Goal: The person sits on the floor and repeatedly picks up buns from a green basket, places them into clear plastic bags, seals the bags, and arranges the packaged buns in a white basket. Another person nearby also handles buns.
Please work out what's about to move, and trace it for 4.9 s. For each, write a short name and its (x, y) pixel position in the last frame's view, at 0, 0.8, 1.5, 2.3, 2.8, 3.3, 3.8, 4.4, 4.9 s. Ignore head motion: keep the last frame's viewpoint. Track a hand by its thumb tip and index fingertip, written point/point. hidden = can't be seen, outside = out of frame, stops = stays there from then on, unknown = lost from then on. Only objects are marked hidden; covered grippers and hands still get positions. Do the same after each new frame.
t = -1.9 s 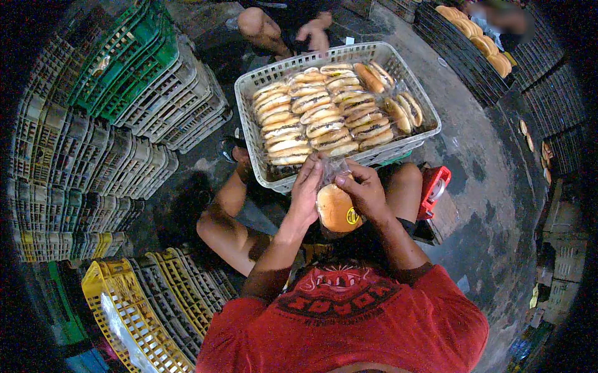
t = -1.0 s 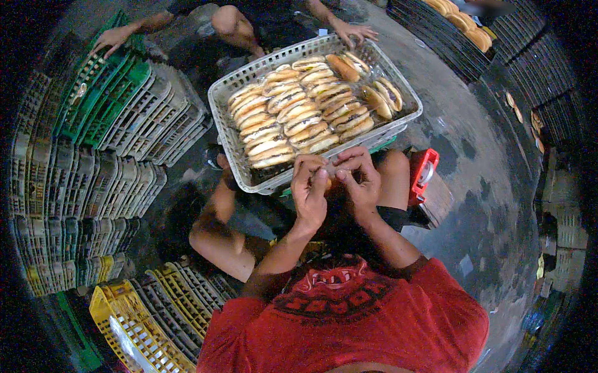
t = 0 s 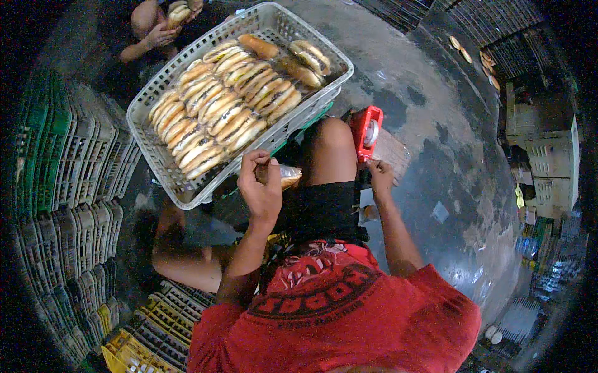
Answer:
filled bun in clear bag: (284, 176) (263, 197) (220, 139) (209, 161) (205, 171) stops
filled bun in clear bag: (204, 164) (204, 164) (205, 165) (196, 151) (228, 193) (232, 205) (256, 207) (261, 187) (287, 186)
left hand: (272, 160)/(265, 154) (245, 180)/(235, 172) (189, 163)/(182, 162) (195, 195)/(175, 168) (217, 204)/(205, 173) (207, 189)/(204, 177) (229, 177)/(230, 172) (247, 158)/(249, 160) (278, 160)/(271, 148)
right hand: (367, 164)/(367, 170) (262, 202)/(261, 183) (220, 171)/(216, 133) (208, 143)/(205, 139) (224, 152)/(231, 156) (225, 184)/(223, 179) (236, 173)/(241, 173) (260, 158)/(263, 159) (376, 152)/(377, 159)

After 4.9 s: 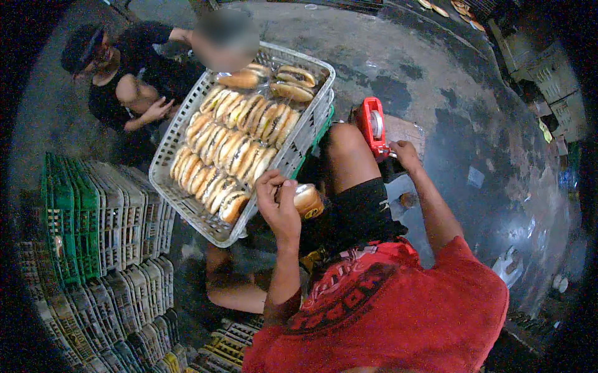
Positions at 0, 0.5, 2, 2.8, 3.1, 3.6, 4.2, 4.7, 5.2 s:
filled bun in clear bag: (306, 200) (309, 200) (222, 167) (230, 202) stops
filled bun in clear bag: (221, 197) (221, 197) hidden (255, 218) (293, 216) (267, 239) (284, 229) (278, 221) (313, 217)
left hand: (290, 180)/(280, 171) (292, 186)/(285, 176) (222, 222)/(219, 220) (256, 224)/(226, 211) (251, 242)/(234, 212) (249, 235)/(232, 222) (257, 210)/(253, 205) (257, 206)/(258, 206) (301, 203)/(295, 195)
right hand: (388, 140)/(391, 147) (379, 162)/(386, 161) (230, 182)/(214, 161) (241, 193)/(245, 198) (249, 193)/(257, 195) (254, 223)/(251, 219) (265, 203)/(272, 199) (268, 202)/(274, 198) (383, 138)/(386, 141)

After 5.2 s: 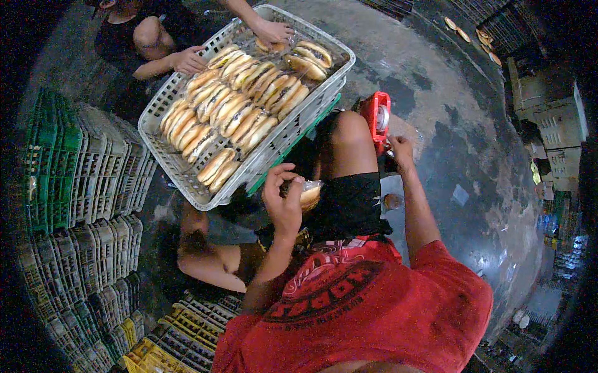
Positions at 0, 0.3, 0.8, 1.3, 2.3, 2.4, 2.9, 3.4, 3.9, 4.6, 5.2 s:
filled bun in clear bag: (306, 194) (308, 190) (311, 190) (288, 195) (202, 161) stops
filled bun in clear bag: (198, 144) (198, 144) (198, 144) (198, 144) (166, 135) (161, 146) (236, 179) (230, 194) (255, 216) (245, 198) (277, 195)
left hand: (298, 177)/(293, 167) (298, 173)/(295, 165) (298, 178)/(295, 167) (278, 181)/(275, 169) (146, 142)/(149, 140) (149, 171)/(150, 169) (223, 181)/(209, 157) (221, 202)/(204, 176) (203, 195)/(216, 186) (237, 184)/(228, 178) (259, 178)/(246, 169)
right hand: (385, 134)/(387, 138) (384, 145)/(384, 151) (310, 179)/(311, 175) (290, 184)/(292, 172) (211, 160)/(206, 151) (199, 146)/(196, 147) (234, 140)/(231, 142) (234, 161)/(243, 171) (234, 193)/(234, 187) (250, 180)/(250, 172) (364, 125)/(370, 122)

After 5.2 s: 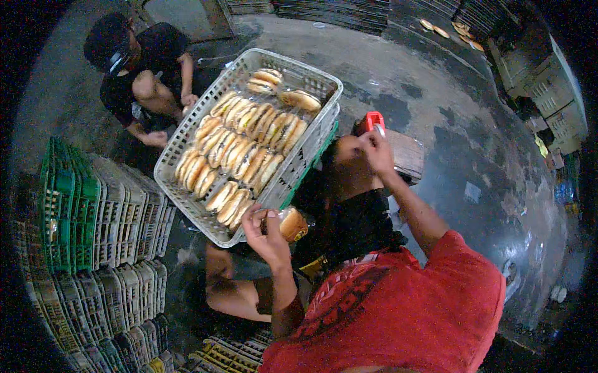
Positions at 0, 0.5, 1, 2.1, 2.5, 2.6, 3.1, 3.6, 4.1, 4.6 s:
filled bun in clear bag: (292, 224) (298, 210) (282, 222) (224, 200) (210, 195) stops
filled bun in clear bag: (204, 181) (204, 181) (204, 181) (204, 181) (205, 176) (209, 179) (208, 183) (174, 189) (255, 218) (278, 226)
left hand: (273, 211)/(260, 205) (284, 198)/(272, 190) (274, 212)/(266, 206) (236, 194)/(230, 195) (202, 189)/(194, 189) (207, 191)/(198, 189) (209, 177)/(205, 175) (180, 188)/(172, 179) (264, 227)/(238, 211) (254, 231)/(250, 205)
right hand: (362, 147)/(368, 142) (388, 168)/(395, 170) (290, 204)/(285, 191) (223, 191)/(208, 176) (224, 193)/(211, 190) (226, 194)/(212, 191) (226, 195)/(214, 193) (220, 197)/(210, 185) (254, 194)/(253, 192) (266, 193)/(267, 193)

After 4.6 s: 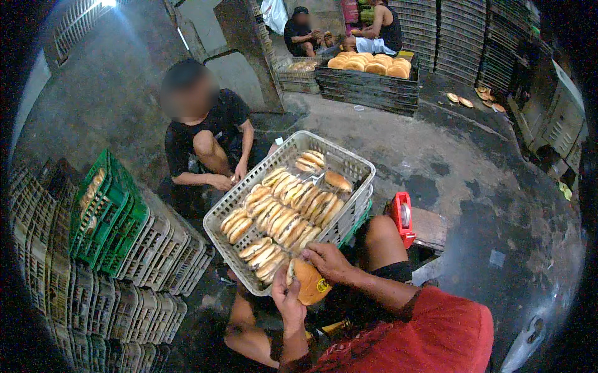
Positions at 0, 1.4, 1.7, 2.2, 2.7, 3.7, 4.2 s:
filled bun in clear bag: (309, 282) (327, 284) (320, 276) (331, 280) (342, 268) (260, 236) (247, 244)
left hand: (289, 280)/(288, 262) (313, 266)/(311, 265) (313, 264)/(313, 265) (318, 270)/(312, 264) (331, 261)/(325, 252) (259, 261)/(251, 252) (230, 229)/(228, 226)
right hand: (303, 253)/(304, 254) (318, 262)/(319, 260) (321, 262)/(321, 259) (407, 218)/(410, 221) (409, 246)/(412, 246) (267, 251)/(264, 225) (258, 244)/(253, 238)

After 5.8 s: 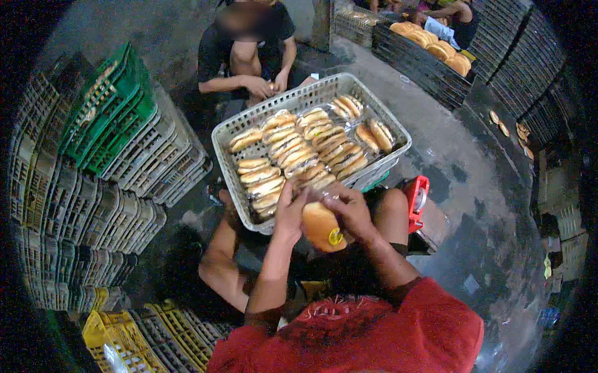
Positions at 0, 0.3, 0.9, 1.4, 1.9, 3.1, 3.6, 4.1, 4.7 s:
filled bun in clear bag: (323, 227) (335, 225) (342, 209) (362, 215) (352, 215) (249, 148) stops
filled bun in clear bag: (246, 140) (246, 140) (246, 140) (246, 140) (246, 140) (246, 130) (301, 190) (314, 217) (332, 225)
left hand: (303, 193)/(304, 186) (328, 188)/(328, 183) (336, 191)/(335, 191) (354, 201)/(352, 191) (348, 205)/(346, 196) (235, 125)/(231, 122) (299, 189)/(287, 173) (304, 198)/(304, 186) (319, 194)/(319, 192)
right hand: (321, 204)/(317, 203) (340, 188)/(341, 190) (346, 186)/(352, 197) (419, 217)/(416, 219) (363, 213)/(365, 205) (321, 160)/(328, 162) (312, 170)/(312, 175) (313, 196)/(314, 207) (331, 194)/(333, 196)

